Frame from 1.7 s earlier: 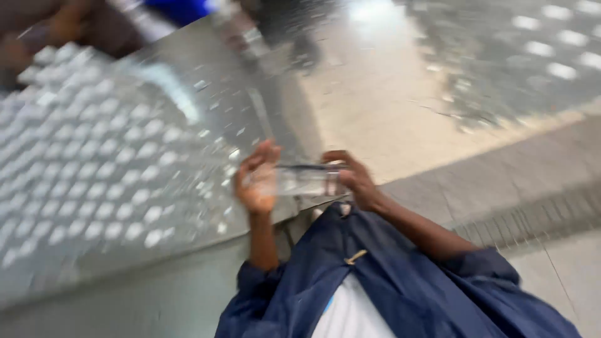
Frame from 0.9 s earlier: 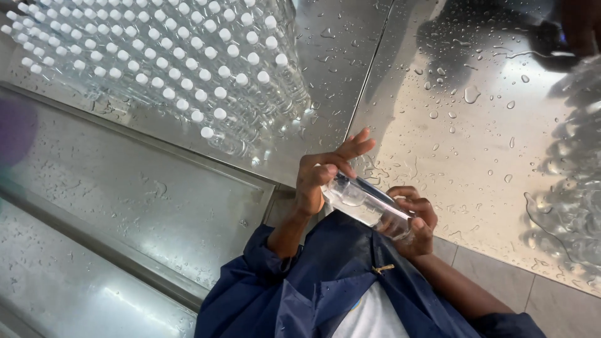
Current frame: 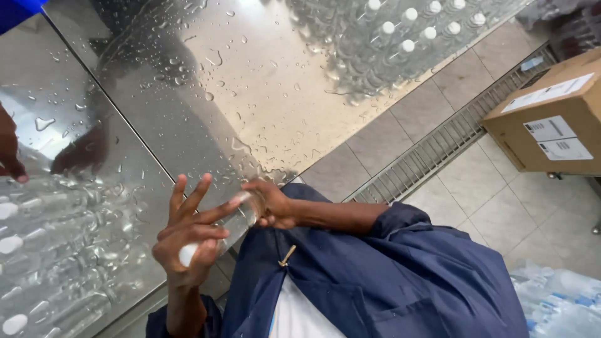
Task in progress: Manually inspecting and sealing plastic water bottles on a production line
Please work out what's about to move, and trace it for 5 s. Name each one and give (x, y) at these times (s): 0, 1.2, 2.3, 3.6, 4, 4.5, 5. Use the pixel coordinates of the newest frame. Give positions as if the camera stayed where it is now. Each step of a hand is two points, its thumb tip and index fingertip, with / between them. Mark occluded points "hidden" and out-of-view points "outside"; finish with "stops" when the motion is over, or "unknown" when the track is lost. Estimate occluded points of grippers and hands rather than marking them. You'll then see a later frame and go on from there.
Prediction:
clear water bottle with white cap: (224, 228) (320, 52) hidden hidden hidden hidden hidden
clear water bottle with white cap: hidden hidden (135, 263) (188, 199) (180, 195) (187, 198) (180, 187)
left hand: (210, 238)/(224, 240) (207, 226)/(199, 219) (134, 261)/(93, 270) (143, 194)/(161, 161) (124, 196)/(145, 164) (121, 206)/(143, 176) (143, 179)/(157, 150)
right hand: (242, 185)/(245, 213) (309, 61)/(311, 63) (183, 250)/(160, 220) (212, 206)/(204, 173) (211, 197)/(207, 168) (222, 195)/(214, 170) (195, 202)/(186, 175)

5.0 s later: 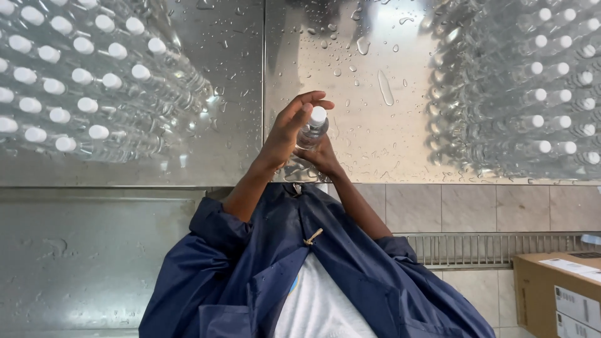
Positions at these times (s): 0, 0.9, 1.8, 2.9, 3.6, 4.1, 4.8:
clear water bottle with white cap: (312, 131) (297, 136) (306, 154) (310, 181) (307, 188) (289, 150) (302, 146)
left hand: (308, 105)/(323, 91) (277, 91)/(287, 107) (284, 125)/(298, 130) (327, 165)/(339, 175) (301, 189)/(333, 171) (238, 117)/(269, 115) (267, 97)/(290, 99)
right hand: (290, 149)/(298, 124) (334, 139)/(306, 129) (349, 145)/(327, 145) (325, 174)/(309, 194) (320, 166)/(298, 182) (337, 160)/(332, 139) (340, 168)/(340, 145)

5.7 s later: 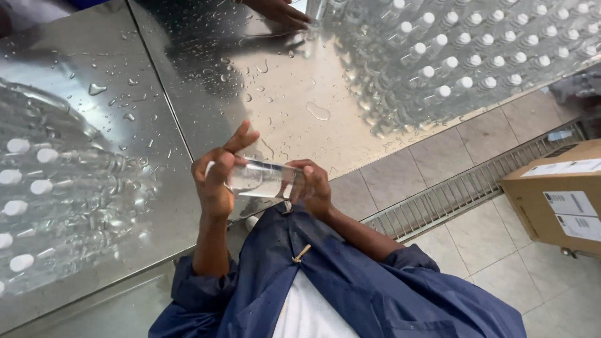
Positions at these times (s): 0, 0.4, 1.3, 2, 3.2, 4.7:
clear water bottle with white cap: (261, 180) (301, 187) (446, 118) hidden (440, 113) (440, 113)
clear water bottle with white cap: hidden hidden hidden (51, 250) (220, 195) (202, 183)
left hand: (226, 155)/(246, 168) (302, 190)/(291, 204) (278, 165)/(272, 155) (84, 258)/(52, 281) (180, 182)/(200, 170) (163, 175)/(178, 148)
right hand: (305, 170)/(287, 163) (302, 188)/(287, 204) (417, 129)/(442, 129) (360, 139)/(382, 133) (238, 213)/(241, 193) (222, 196)/(219, 165)

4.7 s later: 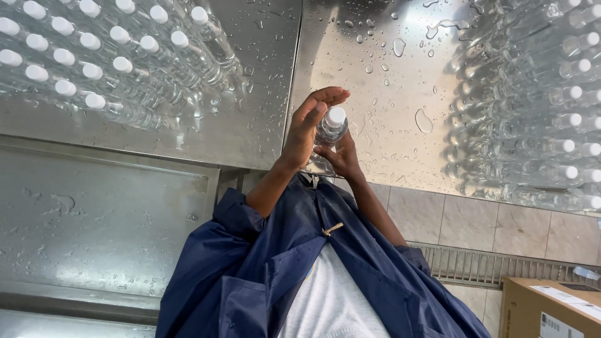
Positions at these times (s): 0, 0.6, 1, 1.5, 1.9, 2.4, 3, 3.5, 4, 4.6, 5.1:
clear water bottle with white cap: (330, 131) (318, 135) (315, 143) (331, 155) (323, 135) (329, 149) (332, 180) (336, 177) (346, 159) (389, 163) (470, 107)
left hand: (322, 106)/(339, 89) (298, 101)/(313, 95) (299, 101)/(300, 95) (330, 121)/(335, 141) (290, 91)/(291, 119) (335, 122)/(328, 143) (369, 168)/(361, 186) (361, 174)/(353, 192) (329, 134)/(334, 152) (423, 150)/(411, 164) (365, 152)/(361, 129)
right hand: (314, 149)/(329, 121) (312, 154)/(326, 134) (318, 169)/(339, 133) (350, 172)/(336, 157) (350, 155)/(350, 142) (362, 141)/(340, 166) (340, 167)/(322, 195) (363, 167)/(343, 184) (377, 168)/(366, 157) (377, 171)/(381, 146) (440, 105)/(467, 113)

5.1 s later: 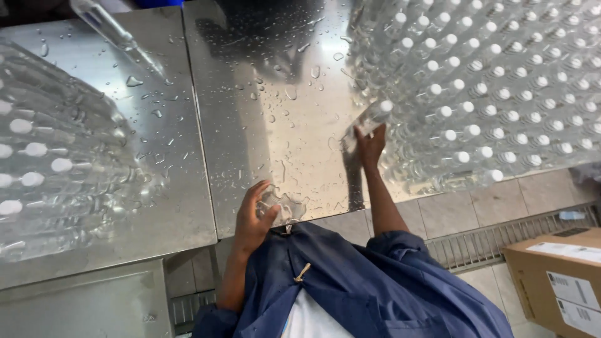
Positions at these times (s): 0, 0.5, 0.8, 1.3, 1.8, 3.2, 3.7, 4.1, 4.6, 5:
clear water bottle with white cap: hidden (35, 241) (51, 238) (209, 194) (240, 188) (232, 197) (225, 220) (209, 191) (199, 191) (203, 225)
left hand: (276, 204)/(267, 183) (68, 230)/(20, 258) (69, 222)/(25, 239) (170, 185)/(181, 163) (199, 157)/(224, 151) (174, 175)/(204, 162) (212, 188)/(229, 190) (160, 169)/(170, 154) (142, 168)/(145, 155) (184, 218)/(194, 228)

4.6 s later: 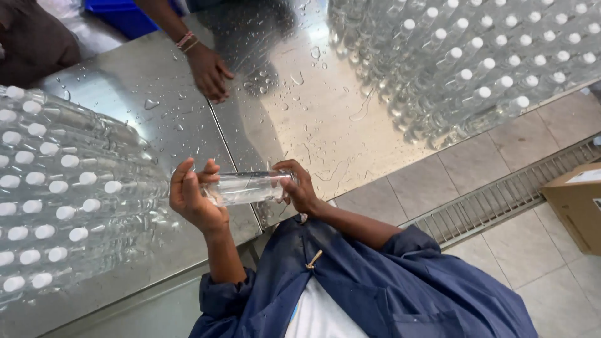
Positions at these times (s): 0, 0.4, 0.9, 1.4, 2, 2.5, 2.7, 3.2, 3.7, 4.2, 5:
clear water bottle with white cap: (244, 188) (260, 215) (247, 206) (295, 247) (310, 224) (303, 210) (297, 211) (266, 194) (258, 203) (264, 178) (275, 194)
left hand: (191, 176)/(192, 163) (250, 204)/(259, 212) (196, 208)/(205, 200) (279, 243)/(292, 223) (310, 256)/(297, 258) (298, 247)/(291, 249) (296, 244)/(292, 245) (224, 173)/(228, 157) (227, 168)/(233, 141) (209, 150)/(243, 145) (275, 176)/(282, 172)
right hand: (282, 178)/(275, 167) (269, 197)/(269, 225) (282, 213)/(272, 180) (321, 235)/(304, 256) (338, 229)/(312, 213) (331, 221)/(305, 206) (326, 224)/(302, 207) (287, 210)/(289, 175) (285, 210)/(266, 214) (279, 192)/(287, 158) (293, 215)/(287, 179)

